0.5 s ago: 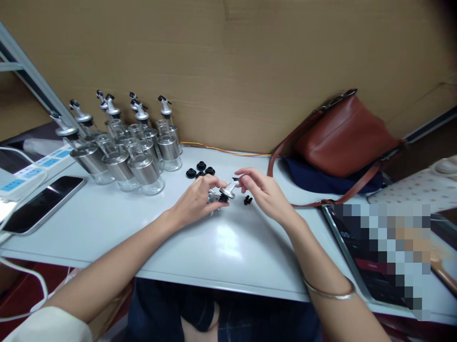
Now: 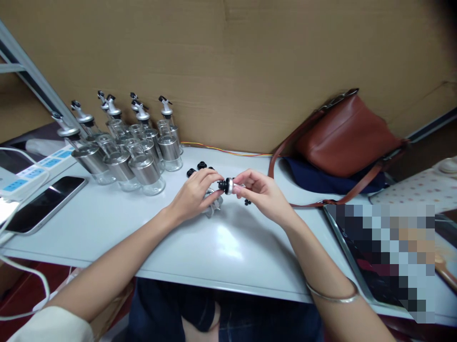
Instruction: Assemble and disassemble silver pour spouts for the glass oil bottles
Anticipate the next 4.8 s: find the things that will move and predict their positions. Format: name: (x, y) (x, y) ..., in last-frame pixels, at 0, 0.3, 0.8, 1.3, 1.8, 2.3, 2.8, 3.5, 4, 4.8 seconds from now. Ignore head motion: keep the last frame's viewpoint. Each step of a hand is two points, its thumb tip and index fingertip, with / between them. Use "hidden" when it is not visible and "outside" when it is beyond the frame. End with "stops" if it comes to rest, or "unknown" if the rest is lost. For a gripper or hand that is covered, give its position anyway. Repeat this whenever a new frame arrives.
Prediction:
silver pour spout: (231, 186) (232, 195) (226, 202) (221, 188) (230, 184) (269, 162) (249, 171) (224, 207) (223, 209) (222, 213)
black rubber stopper: (223, 185) (223, 194) (217, 201) (217, 186) (200, 173) (191, 169) (193, 177) stops
left hand: (220, 190)/(223, 182) (222, 198)/(227, 192) (220, 205)/(217, 202) (214, 182)/(211, 191) (193, 159)/(195, 183) (191, 172)/(193, 167) (190, 180)/(195, 176) (206, 181)/(213, 185) (217, 187)/(217, 197) (219, 187)/(214, 203)
right hand: (232, 188)/(235, 185) (229, 193)/(237, 206) (225, 198)/(239, 213) (221, 189)/(223, 201) (235, 188)/(230, 188) (270, 170)/(269, 162) (255, 173)/(248, 171) (236, 206)/(225, 207) (224, 217)/(231, 208) (225, 209)/(226, 210)

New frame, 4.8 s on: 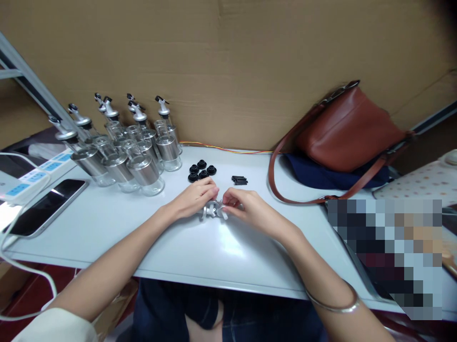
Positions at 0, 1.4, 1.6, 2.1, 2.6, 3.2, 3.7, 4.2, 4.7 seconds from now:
silver pour spout: (221, 212) (212, 219) (212, 219) hidden hidden hidden hidden hidden hidden
glass oil bottle with steel sleeve: (92, 163) (92, 163) (93, 168) (97, 181) (96, 186) (81, 196) stops
glass oil bottle with steel sleeve: (148, 142) (148, 142) (148, 142) (148, 142) (148, 142) (148, 142) (145, 139) (43, 71) (85, 155)
glass oil bottle with steel sleeve: (169, 150) (169, 150) (169, 150) (169, 150) (169, 150) (169, 150) (171, 147) (142, 155) (128, 200)
silver pour spout: (65, 133) (65, 133) (65, 133) (64, 145) (65, 151) (68, 157) stops
left hand: (218, 186)/(213, 202) (108, 154)/(111, 148) (50, 133)/(21, 116) (77, 156)/(72, 150) (44, 140)/(56, 129) (122, 117)/(117, 100) (138, 105)/(135, 102) outside (39, 108)/(38, 102)
right hand: (224, 208)/(225, 208) (213, 177)/(208, 176) (182, 175)/(178, 163) (150, 203)/(114, 177) (132, 195)/(121, 140) (164, 126)/(174, 117) (156, 104)/(161, 101) (116, 85)/(138, 87) (96, 163)/(118, 158)

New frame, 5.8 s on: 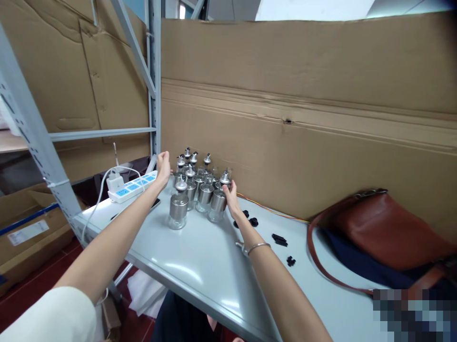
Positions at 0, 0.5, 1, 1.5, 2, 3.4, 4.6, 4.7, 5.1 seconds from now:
glass oil bottle with steel sleeve: (178, 211) (178, 211) (178, 211) (210, 216) (237, 247) (324, 321) (207, 214) (207, 214) (212, 209)
silver pour spout: (181, 184) (181, 184) (181, 184) (211, 189) (240, 220) (374, 301) outside outside outside
black spout lever: hidden hidden hidden (210, 181) (232, 211) (363, 306) outside outside outside
left hand: (168, 152)/(172, 153) (177, 163)/(184, 170) (171, 190)/(180, 188) (210, 195)/(206, 190) (236, 222)/(237, 222) (352, 314)/(328, 264) (203, 179)/(202, 182) (203, 180)/(201, 180) (229, 194)/(219, 181)
right hand: (223, 185)/(227, 179) (226, 188)/(228, 186) (240, 194)/(236, 190) (248, 260)/(241, 246) (280, 246)/(276, 227) (374, 321)/(359, 290) unknown

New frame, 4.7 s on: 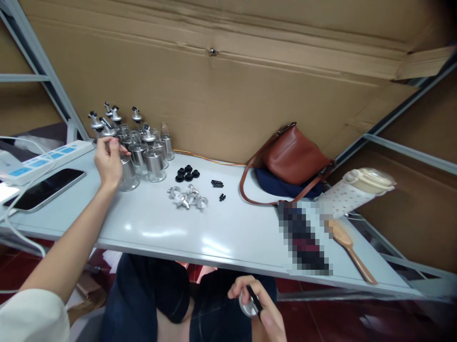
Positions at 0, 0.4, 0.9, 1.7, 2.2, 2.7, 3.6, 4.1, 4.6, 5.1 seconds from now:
silver pour spout: (248, 304) (232, 245) (201, 185) (198, 184) (195, 189) (197, 195) (202, 180) (201, 185) (195, 187) (193, 193)
black spout lever: (254, 298) (236, 238) (200, 183) (197, 183) (193, 188) (195, 194) (210, 179) (206, 180) (202, 182) (200, 188)
black rubber stopper: hidden hidden hidden hidden hidden hidden (197, 178) (196, 187) (191, 192) (188, 197)
left hand: (112, 137)/(117, 140) (122, 144)/(115, 132) (195, 185)/(205, 175) (194, 187)/(204, 177) (192, 183)/(198, 181) (196, 184)/(195, 189) (201, 186)/(204, 173) (200, 190)/(196, 181) (203, 197)/(194, 185) (202, 195)/(198, 193)
right hand: (267, 310)/(244, 308) (241, 240)/(225, 250) (191, 188)/(199, 187) (192, 188)/(195, 187) (187, 192)/(191, 188) (186, 197)/(195, 195) (209, 181)/(205, 181) (204, 181)/(206, 181) (199, 185)/(199, 178) (192, 189)/(199, 181)

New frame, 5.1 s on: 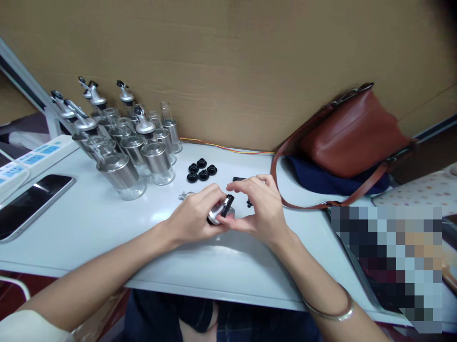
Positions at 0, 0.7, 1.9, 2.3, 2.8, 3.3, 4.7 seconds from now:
silver pour spout: (217, 214) (221, 221) (211, 199) (211, 199) (214, 198) (215, 200) (218, 193)
black spout lever: (227, 205) hidden (243, 190) (241, 186) hidden hidden (242, 188)
small black spout cap: (231, 198) (232, 208) (222, 186) (222, 186) (226, 191) (228, 194) (254, 197)
black rubber stopper: (211, 220) hidden (204, 207) (204, 207) (204, 206) (205, 208) hidden
left hand: (230, 213)/(223, 211) (231, 218)/(225, 218) (224, 202)/(210, 189) (225, 204)/(209, 189) (221, 202)/(214, 201) (222, 203)/(216, 203) (219, 193)/(219, 190)
right hand: (217, 209)/(226, 195) (258, 183)/(248, 198) (253, 191)/(244, 191) (249, 189)/(242, 187) (230, 196)/(222, 193) (230, 195)/(225, 203) (262, 194)/(254, 196)

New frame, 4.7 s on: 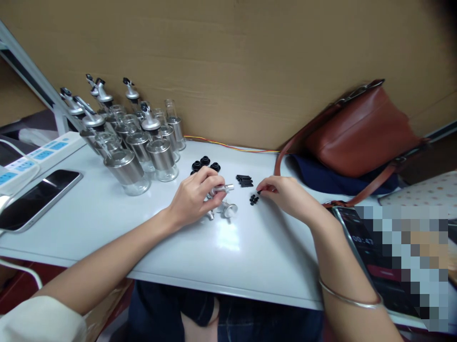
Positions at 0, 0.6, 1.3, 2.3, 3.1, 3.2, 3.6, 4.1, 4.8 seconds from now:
silver pour spout: (222, 189) (223, 189) (223, 190) (226, 194) (236, 188) (236, 189) (235, 193) (233, 199) (226, 195)
black rubber stopper: hidden hidden hidden (214, 193) (228, 188) (227, 189) (227, 193) (225, 199) (220, 194)
left hand: (223, 190)/(224, 187) (224, 190)/(223, 187) (225, 190)/(223, 187) (235, 209)/(225, 189) (222, 193)/(233, 183) (225, 196)/(233, 185) (230, 200)/(228, 189) (231, 203)/(227, 197) (220, 191)/(217, 194)
right hand: (265, 192)/(258, 194) (267, 203)/(250, 199) (252, 206)/(251, 200) (240, 187)/(253, 195) (238, 184)/(245, 205) (238, 183)/(246, 205) (237, 184)/(250, 208) (234, 192)/(254, 211) (226, 195)/(233, 215)

